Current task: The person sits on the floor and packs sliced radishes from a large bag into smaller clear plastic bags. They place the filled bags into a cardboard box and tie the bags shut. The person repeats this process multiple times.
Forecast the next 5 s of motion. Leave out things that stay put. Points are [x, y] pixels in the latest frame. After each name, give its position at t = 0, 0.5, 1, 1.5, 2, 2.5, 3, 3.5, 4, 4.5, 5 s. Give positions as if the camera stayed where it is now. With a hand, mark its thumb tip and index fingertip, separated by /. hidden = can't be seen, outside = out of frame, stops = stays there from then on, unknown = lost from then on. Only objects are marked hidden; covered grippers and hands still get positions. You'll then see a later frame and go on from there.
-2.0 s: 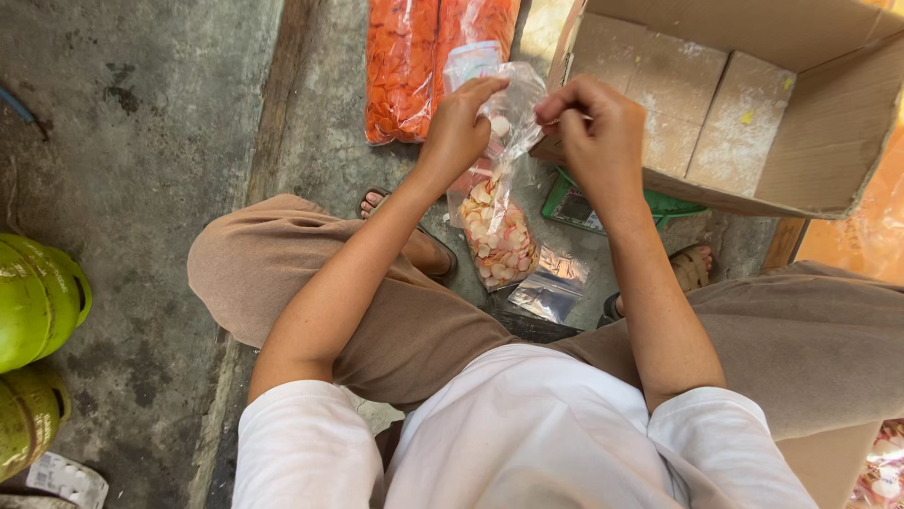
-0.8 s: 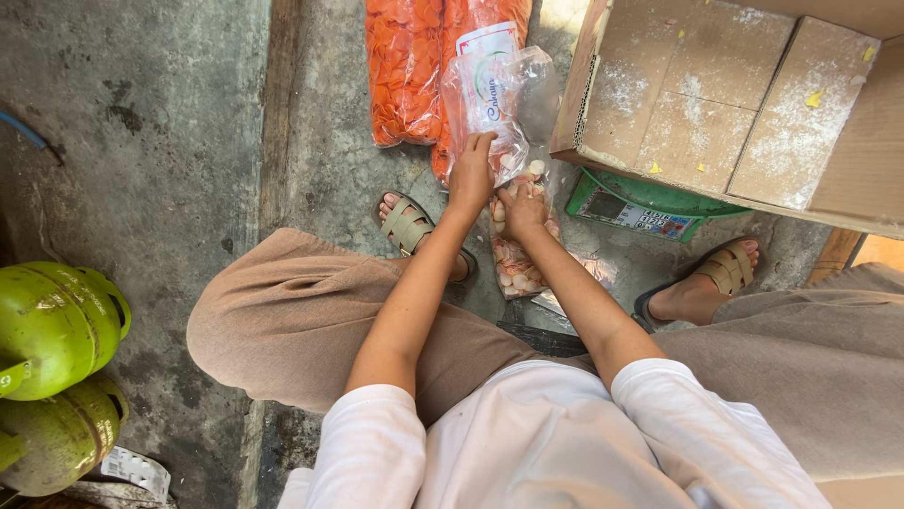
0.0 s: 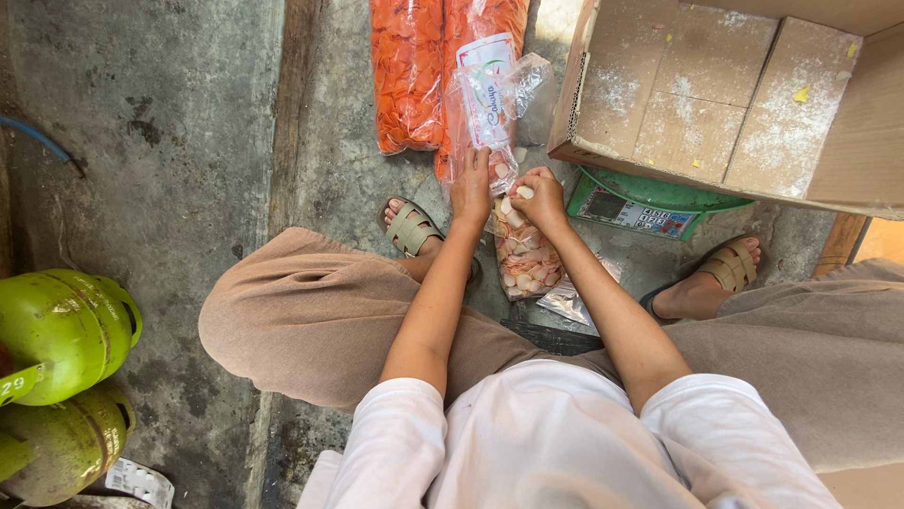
small clear plastic bag: [499, 167] [495, 171] [497, 176] [497, 175] [499, 175] [487, 188] stops
left hand: [483, 176]/[487, 151] [490, 181]/[487, 155] [474, 179]/[481, 150] [477, 180]/[481, 150] [480, 185]/[483, 153] [465, 196]/[466, 169] [475, 191]/[474, 162] [486, 204]/[478, 163] [477, 190]/[475, 154] stops
right hand: [512, 201]/[515, 190] [488, 168]/[488, 158] [526, 178]/[519, 179] [500, 246]/[496, 207] [498, 228]/[486, 207] [505, 246]/[483, 225] [506, 224]/[497, 208] [488, 175]/[489, 169] [521, 172]/[512, 175] [507, 253]/[503, 211] [509, 244]/[499, 220]

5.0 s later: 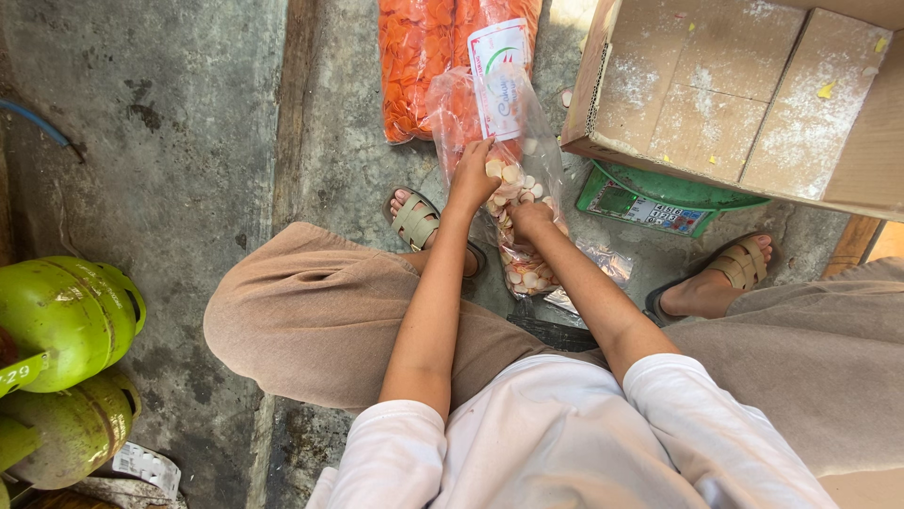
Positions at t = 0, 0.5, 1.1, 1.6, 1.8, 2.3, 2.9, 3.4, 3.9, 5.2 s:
left hand: [494, 180]/[490, 138] [490, 179]/[486, 138] [490, 180]/[484, 141] [489, 181]/[482, 139] [490, 182]/[484, 140] [493, 190]/[487, 153] [497, 182]/[493, 143] [500, 183]/[496, 138] [495, 167]/[481, 125] [497, 158]/[484, 115]
right hand: [517, 235]/[507, 210] [516, 239]/[514, 208] [517, 237]/[509, 214] [515, 206]/[517, 191] [525, 222]/[526, 197] [526, 246]/[509, 213] [523, 192]/[532, 170] [493, 169]/[488, 160] [528, 200]/[513, 193] [521, 183]/[511, 173]

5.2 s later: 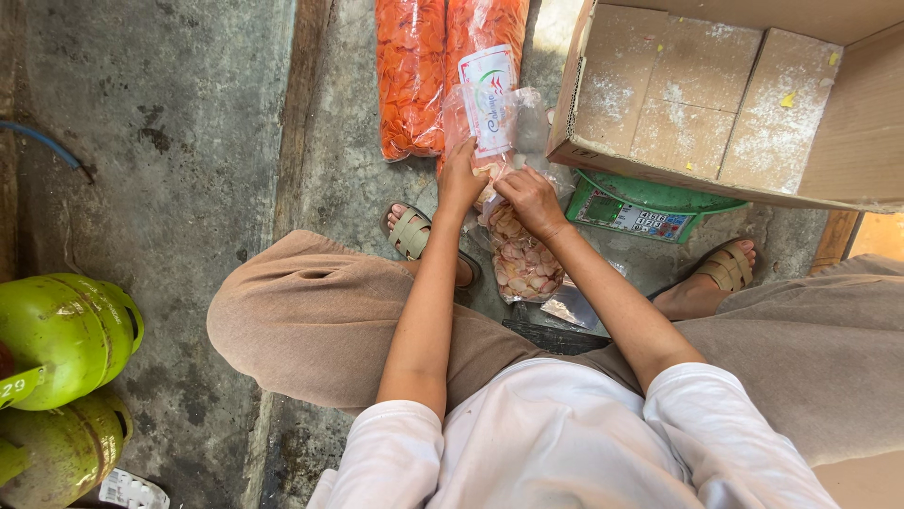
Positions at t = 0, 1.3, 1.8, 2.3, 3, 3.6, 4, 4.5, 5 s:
small clear plastic bag: [490, 187] [483, 199] [488, 189] [482, 183] [502, 169] [513, 174] stops
left hand: [486, 174]/[472, 135] [470, 184]/[464, 142] [472, 179]/[470, 136] [467, 185]/[466, 145] [493, 155]/[485, 114] [502, 164]/[499, 122] [495, 165]/[490, 126] [499, 177]/[499, 135] [507, 178]/[501, 137]
right hand: [508, 194]/[498, 185] outside outside [888, 161]/[836, 139] [514, 236]/[509, 203] [523, 232]/[511, 206] [523, 204]/[532, 181] [514, 180]/[528, 149] [506, 177]/[504, 148]

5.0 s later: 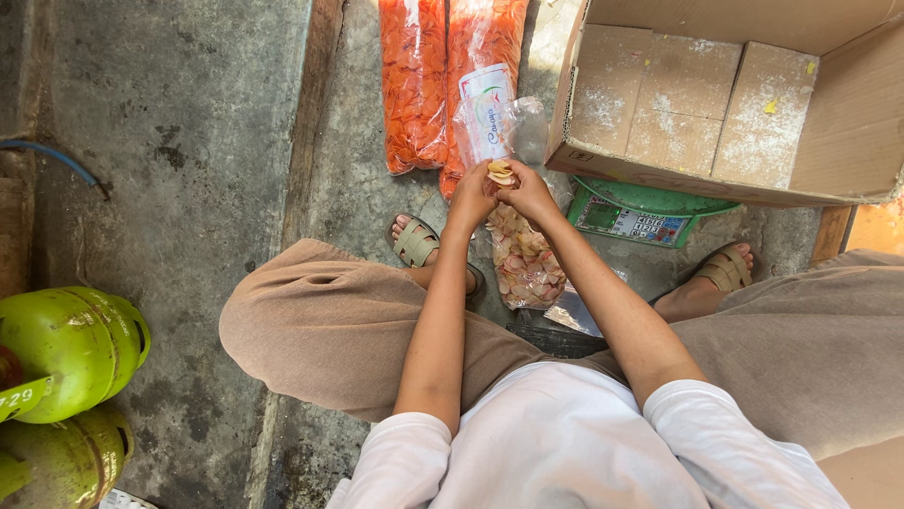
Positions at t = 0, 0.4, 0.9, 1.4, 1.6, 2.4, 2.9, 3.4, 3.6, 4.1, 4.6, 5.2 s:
small clear plastic bag: [500, 195] [498, 197] [498, 203] [498, 192] [498, 195] [510, 202] [503, 201] [506, 200] [504, 208] [500, 201] [528, 180] [689, 53]
left hand: [495, 196]/[489, 157] [497, 196]/[495, 162] [490, 194]/[497, 162] [490, 193]/[492, 160] [491, 190]/[493, 156] [501, 192]/[504, 158] [491, 196]/[492, 159] [498, 199]/[500, 161] [504, 197]/[498, 159] [493, 193]/[495, 165] [541, 158]/[594, 136] [702, 4]/outside
right hand: [494, 194]/[491, 167] [497, 195]/[492, 172] [509, 192]/[498, 178] [512, 235]/[512, 205] [513, 259]/[506, 227] [511, 274]/[497, 242] [515, 249]/[505, 230] [501, 191]/[504, 173] [501, 198]/[497, 179] [524, 203]/[516, 201] [605, 205]/[603, 199] [761, 55]/[740, 48]

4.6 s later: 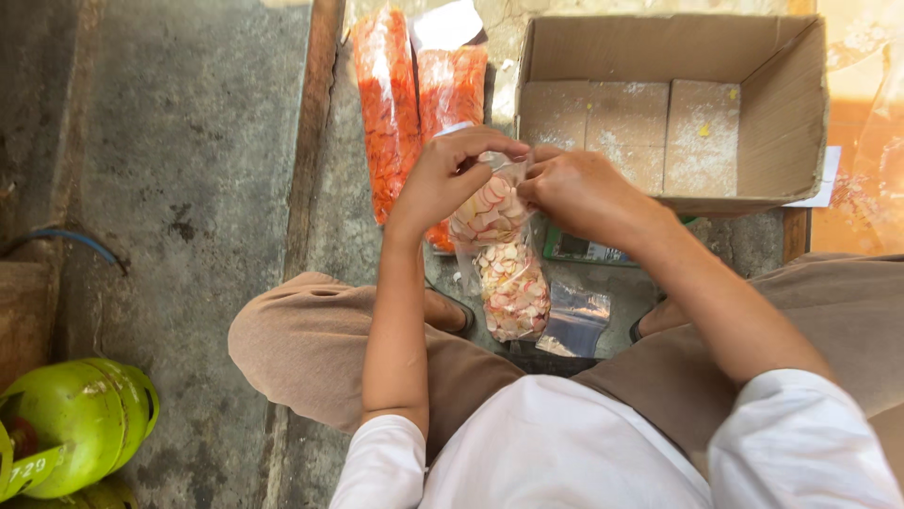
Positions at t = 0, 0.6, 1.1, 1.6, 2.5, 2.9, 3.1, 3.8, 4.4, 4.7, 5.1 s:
small clear plastic bag: [489, 206] [607, 110] [586, 117] [604, 117] [620, 99] [626, 103] stops
large clear bag of radish slices: [513, 288] [513, 288] [513, 288] [513, 288] [513, 288] [497, 282] [506, 283] [496, 299] [498, 307] stops
left hand: [481, 171]/[515, 151] [600, 71]/[648, 44] [605, 70]/[625, 65] [604, 74]/[626, 45] [553, 64]/[554, 22] [466, 223]/[410, 186] [469, 246]/[423, 217] [437, 250]/[420, 232] [438, 248]/[420, 225] [444, 240]/[411, 213] [434, 183]/[412, 153]
right hand: [536, 203]/[534, 199] [651, 100]/[636, 98] [651, 103]/[641, 108] [641, 84]/[639, 84] [651, 71]/[645, 67] [483, 277]/[482, 278] [483, 275]/[481, 273] [483, 282]/[482, 251] [477, 290]/[462, 285] [474, 270]/[474, 268] [470, 248]/[469, 243]

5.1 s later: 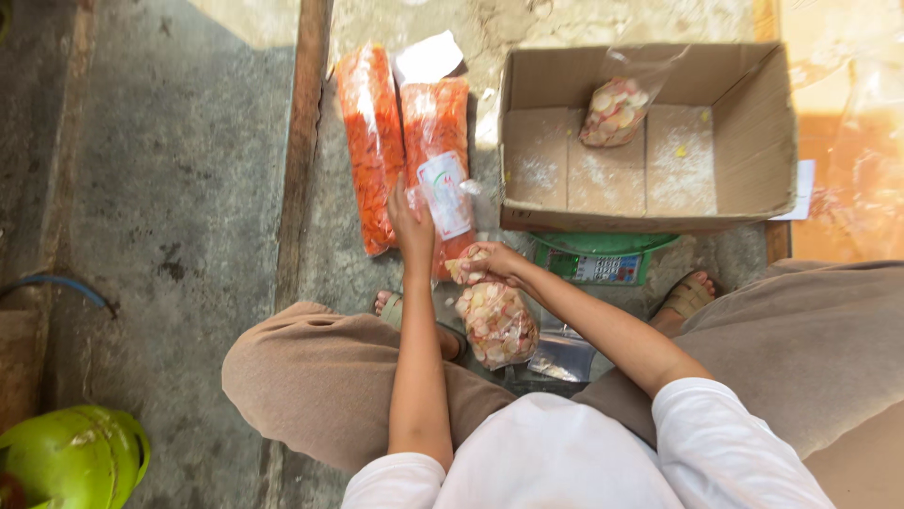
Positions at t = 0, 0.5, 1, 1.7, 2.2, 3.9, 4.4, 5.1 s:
small clear plastic bag: [617, 109] [617, 109] [615, 123] [697, 51] [697, 51] hidden [663, 172] [699, 238]
handful of radish slices: [468, 266] [636, 83] [621, 60] [639, 41] [652, 27] hidden hidden hidden
left hand: [422, 205]/[399, 177] [537, 102]/[542, 96] [588, 84]/[584, 71] [586, 24]/outside [545, 104]/[555, 71] [550, 90]/[561, 57] [574, 151]/[584, 89] [615, 141]/[601, 130]
right hand: [463, 265]/[462, 260] [630, 76]/[625, 67] [619, 59]/[617, 58] [655, 14]/[655, 9] [646, 14]/[647, 6] unknown

